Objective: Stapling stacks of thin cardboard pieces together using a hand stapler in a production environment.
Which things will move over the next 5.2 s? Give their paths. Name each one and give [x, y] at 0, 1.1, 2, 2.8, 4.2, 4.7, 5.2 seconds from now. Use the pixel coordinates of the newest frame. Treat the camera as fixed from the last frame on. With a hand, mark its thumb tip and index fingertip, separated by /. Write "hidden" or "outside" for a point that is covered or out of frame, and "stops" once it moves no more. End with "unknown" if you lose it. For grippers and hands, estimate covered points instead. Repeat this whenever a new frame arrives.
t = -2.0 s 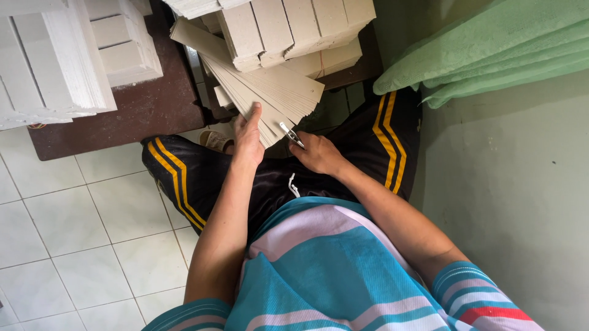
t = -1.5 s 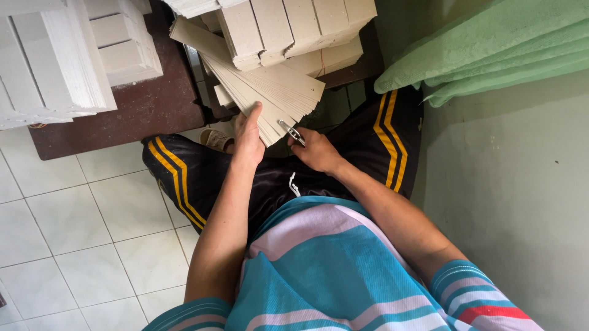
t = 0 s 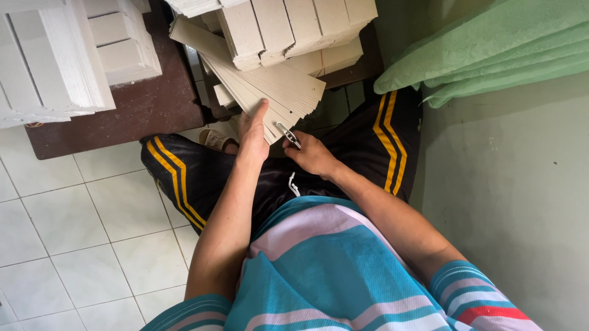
left hand: [267, 102]/[259, 102] [268, 105]/[258, 107] [262, 103]/[258, 101] stops
right hand: [283, 150]/[285, 148] [296, 145]/[302, 154] [296, 140]/[300, 135] [299, 145]/[307, 149] [297, 141]/[300, 141] [295, 146]/[304, 152] [283, 150]/[291, 149]

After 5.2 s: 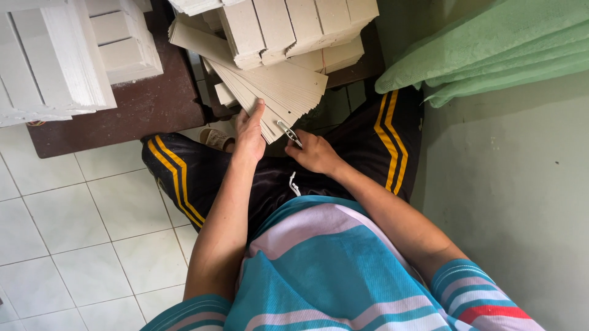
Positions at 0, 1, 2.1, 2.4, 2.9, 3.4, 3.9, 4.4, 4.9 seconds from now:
left hand: [261, 104]/[258, 104] [264, 106]/[256, 108] [261, 107]/[256, 108] [263, 104]/[257, 105] [265, 103]/[256, 104] [263, 99]/[259, 98] [265, 102]/[259, 103] [249, 95]/[253, 94] [254, 98]/[255, 99]
right hand: [284, 148]/[292, 148] [293, 144]/[303, 148] [293, 144]/[291, 141] [296, 140]/[302, 137] [290, 148]/[295, 151] [282, 149]/[284, 147] [295, 140]/[303, 135] [299, 142]/[305, 144] [291, 146]/[297, 153]

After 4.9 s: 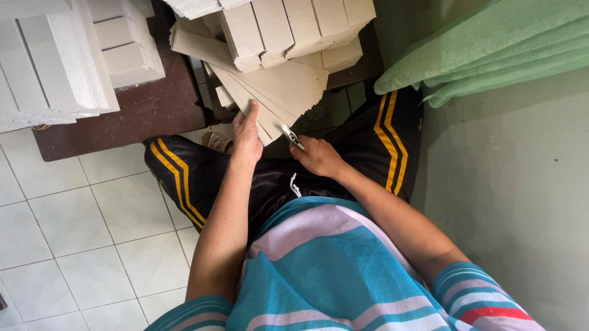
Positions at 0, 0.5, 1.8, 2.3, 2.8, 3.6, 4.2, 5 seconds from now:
right hand: [292, 148]/[297, 154] [287, 151]/[288, 148] [284, 150]/[287, 150] [291, 145]/[292, 143] [296, 142]/[302, 146] [286, 146]/[295, 152] [294, 142]/[297, 137] [288, 150]/[294, 155]

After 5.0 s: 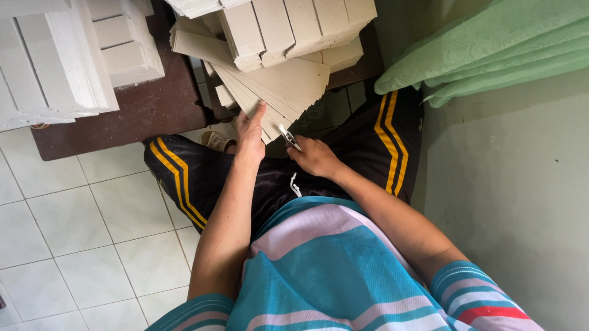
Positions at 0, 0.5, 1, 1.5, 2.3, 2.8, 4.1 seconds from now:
right hand: [289, 149]/[294, 154] [284, 152]/[286, 149] [295, 141]/[303, 138] [299, 145]/[306, 142] [283, 149]/[288, 154] [281, 150]/[282, 147] [295, 152]/[302, 153]

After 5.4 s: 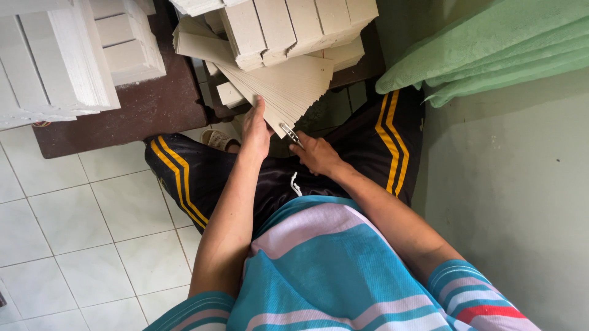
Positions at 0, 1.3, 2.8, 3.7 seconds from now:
bunch of thin cardboard strips: [257, 79] [250, 69] [222, 89] [188, 148]
metal plier-style stapler / hole punch: [292, 135] [336, 83] [303, 134] hidden
left hand: [258, 98]/[263, 99] [286, 84]/[277, 89] [241, 123]/[227, 110] [196, 193]/[195, 172]
right hand: [292, 147]/[297, 148] [323, 91]/[318, 79] [291, 141]/[290, 142] outside

